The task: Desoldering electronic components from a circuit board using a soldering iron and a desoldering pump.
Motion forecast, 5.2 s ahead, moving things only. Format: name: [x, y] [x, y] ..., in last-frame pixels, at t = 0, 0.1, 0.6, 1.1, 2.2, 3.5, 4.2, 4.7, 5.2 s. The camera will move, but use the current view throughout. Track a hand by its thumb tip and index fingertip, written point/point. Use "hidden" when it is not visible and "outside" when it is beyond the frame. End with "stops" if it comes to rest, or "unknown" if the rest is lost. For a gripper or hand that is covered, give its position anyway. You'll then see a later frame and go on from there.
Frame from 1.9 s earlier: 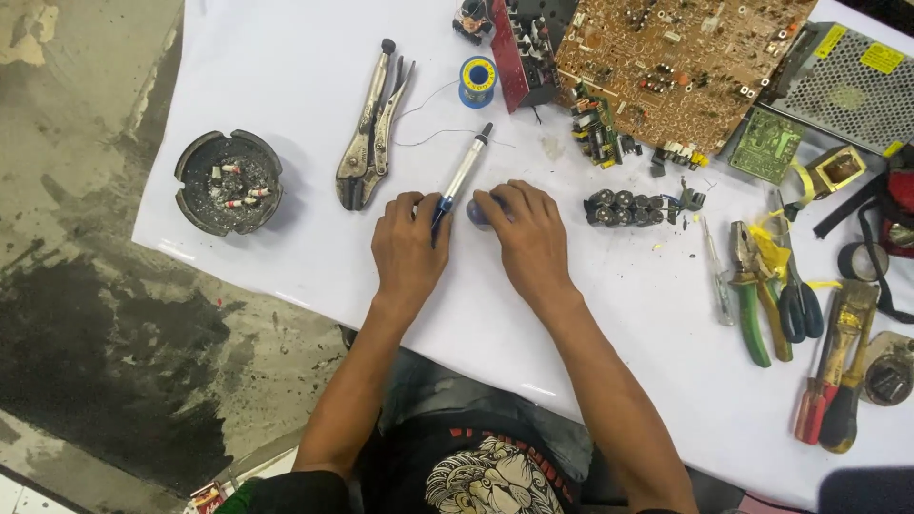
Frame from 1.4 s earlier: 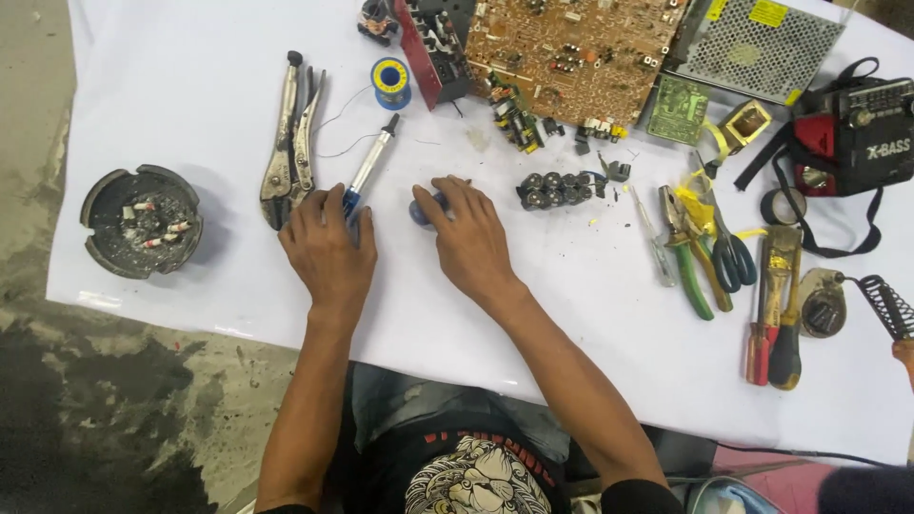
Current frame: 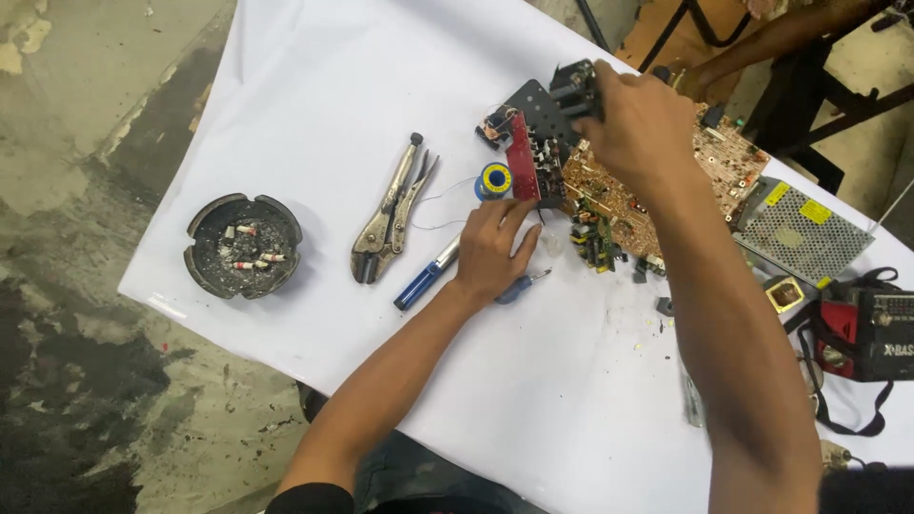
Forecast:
stubby blue-handled screwdriver: [516, 288] [516, 288] [516, 288] [516, 288] [516, 288] [516, 288] [516, 288] [516, 288] [536, 283]
black capacitor bank with wires: [576, 89] [540, 62] [481, 111] stops
green circuit board with yellow components: [594, 238] [594, 238] [594, 238] [594, 238] [584, 234] [602, 216] stops
small square green circuit board: [730, 268] [730, 268] [730, 268] [730, 268] [730, 268] [728, 291] [619, 322] [597, 333] [600, 334]
left hand: [536, 224]/[532, 202] [538, 227]/[534, 207] [535, 229]/[531, 211] [537, 228]/[534, 208] [580, 258]/[563, 204] [590, 230]/[576, 194] [607, 350]/[618, 277] [592, 339]/[596, 331] [582, 343]/[586, 331]
right hand: [576, 123]/[595, 89] [544, 95]/[556, 33] [501, 97]/[471, 85] [562, 116]/[546, 86] [607, 249]/[632, 211] [764, 310]/[747, 303] [646, 322]/[629, 318] [609, 298]/[603, 286] [554, 294]/[539, 276]

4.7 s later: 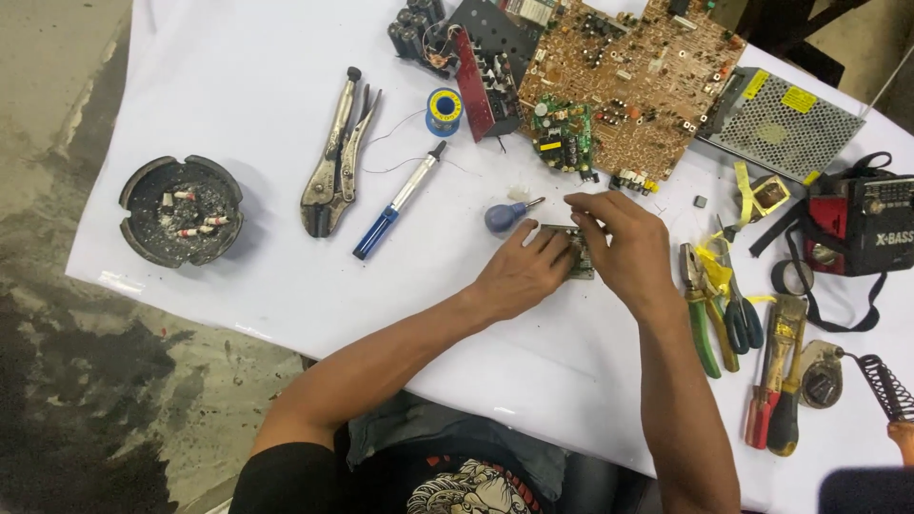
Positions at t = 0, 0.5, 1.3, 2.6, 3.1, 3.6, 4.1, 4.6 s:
blue and silver desoldering pump: [398, 201] [398, 201] [398, 201] [487, 264] [610, 215] [606, 208] [533, 212] [517, 212]
stubby blue-handled screwdriver: [507, 216] [507, 211] [685, 281] [551, 284] [642, 269] [641, 266] [657, 259] [595, 270]
small square green circuit board: [570, 253] [577, 255] [562, 236] stops
thin strand of solder wire: [383, 170] [383, 170] [383, 170] [383, 170] [427, 121] [407, 156] stops
left hand: [566, 260]/[570, 252] [559, 267]/[561, 253] [490, 222]/[478, 184] [506, 313]/[490, 248] [430, 131]/[422, 132] [510, 192]/[487, 152] [568, 226]/[575, 203] [555, 227]/[554, 206]
right hand: [576, 213]/[568, 200] [521, 218]/[504, 200] [670, 271]/[685, 271] [526, 281]/[541, 267] [620, 258]/[652, 250] [617, 253]/[648, 242] [654, 256]/[651, 242] [579, 265]/[603, 245]

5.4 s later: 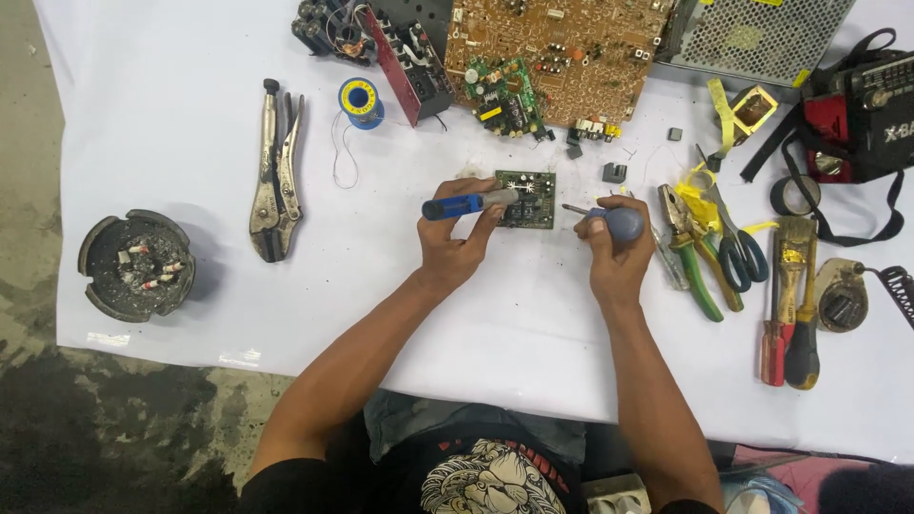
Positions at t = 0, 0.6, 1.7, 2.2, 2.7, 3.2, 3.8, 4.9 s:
blue and silver desoldering pump: [471, 203] [475, 212] [484, 212] [488, 202] [495, 210] [497, 191] [495, 190] [487, 189]
stubby blue-handled screwdriver: [617, 221] [582, 214] [577, 219] [570, 215] [570, 213] [574, 211] [572, 203] [580, 205]
left hand: [497, 204]/[492, 187] [504, 205]/[498, 192] [509, 207]/[504, 196] [517, 204]/[512, 196] [519, 206]/[514, 187] [519, 192]/[516, 173] [518, 193]/[515, 176] [514, 188]/[509, 173]
right hand: [593, 218]/[599, 206] [568, 215]/[577, 204] [562, 220]/[574, 209] [554, 216]/[569, 203] [554, 212]/[566, 202] [559, 210]/[572, 200] [554, 203]/[567, 192] [564, 202]/[577, 193]

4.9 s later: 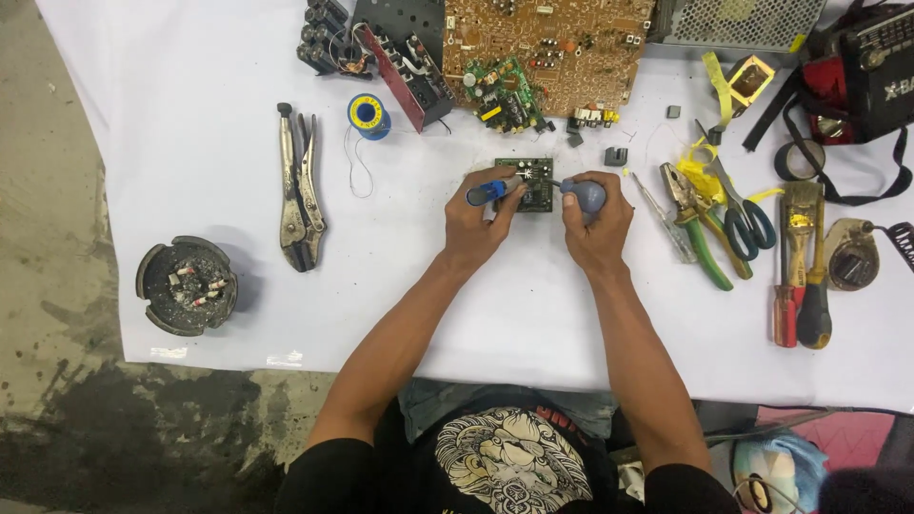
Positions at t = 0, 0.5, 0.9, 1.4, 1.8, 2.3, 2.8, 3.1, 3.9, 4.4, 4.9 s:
blue and silver desoldering pump: [494, 190] [493, 197] [490, 188] [485, 183] [488, 189] [494, 199] [481, 211] [464, 181] [466, 186] [467, 187] [449, 187]
left hand: [520, 186]/[513, 173] [521, 187]/[511, 174] [517, 186]/[508, 174] [514, 184]/[507, 173] [516, 185]/[507, 173] [519, 189]/[513, 174] [519, 192]/[510, 178] [494, 186]/[487, 175] [498, 187]/[493, 173] [502, 188]/[495, 174] [495, 176]/[484, 164]

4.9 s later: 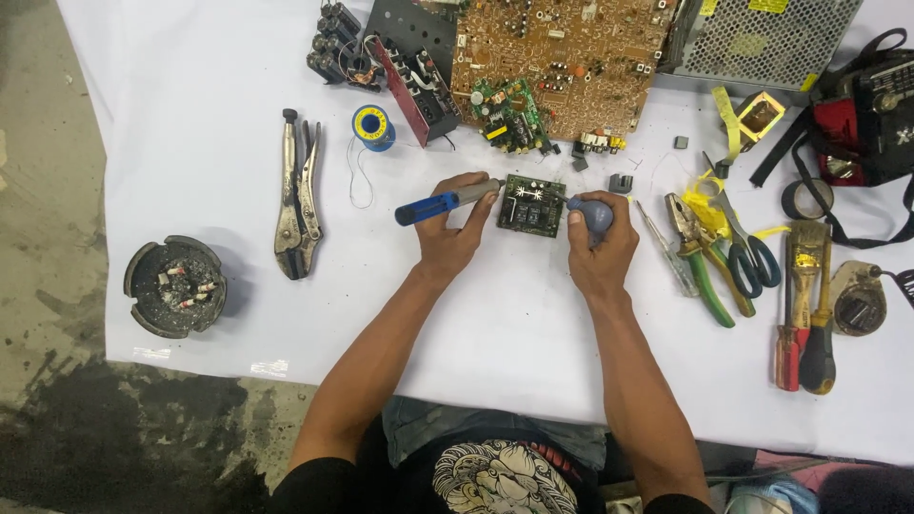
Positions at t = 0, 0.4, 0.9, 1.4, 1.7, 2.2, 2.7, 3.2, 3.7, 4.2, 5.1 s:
blue and silver desoldering pump: [448, 201] [463, 194] [473, 192] [468, 185] [465, 203] [472, 183] [472, 184] [477, 186] [483, 193] [476, 186] [484, 193]
stubby blue-handled screwdriver: [593, 214] [588, 206] [585, 207] [579, 209] [590, 222] [590, 206] [581, 193] [585, 191] [585, 189] [585, 190] [601, 186]
left hand: [496, 193]/[486, 180] [505, 195]/[500, 180] [509, 193]/[505, 182] [505, 192]/[500, 178] [510, 198]/[503, 185] [507, 192]/[503, 180] stops
right hand: [574, 212]/[587, 201] [572, 206]/[582, 195] [566, 209]/[579, 196] [562, 208]/[577, 196] [570, 221]/[581, 209] [573, 205]/[580, 195] [561, 188]/[572, 184] [563, 183]/[567, 183] [564, 185]/[566, 182] [564, 182]/[567, 182] [579, 177]/[581, 175]

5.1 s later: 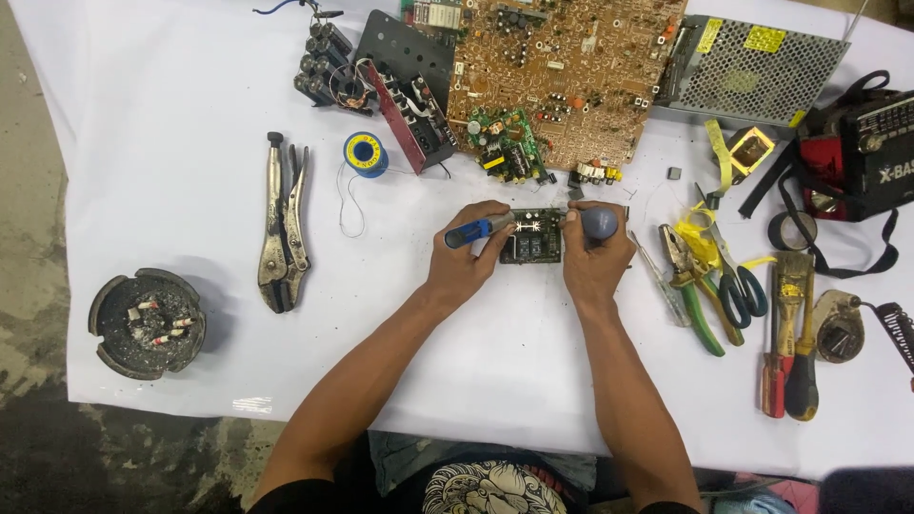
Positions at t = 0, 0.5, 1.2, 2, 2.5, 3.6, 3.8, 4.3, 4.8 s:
stubby blue-handled screwdriver: [597, 221] [597, 226] [591, 229] [581, 236] [582, 232] [582, 230] [584, 226] [556, 217] [565, 222]
right hand: [575, 212]/[577, 210] [572, 212]/[575, 214] [570, 216]/[577, 216] [558, 225]/[564, 226] [558, 223]/[565, 222] [559, 219]/[566, 218] [559, 221]/[565, 219] [530, 216]/[551, 210] [537, 219]/[553, 217]

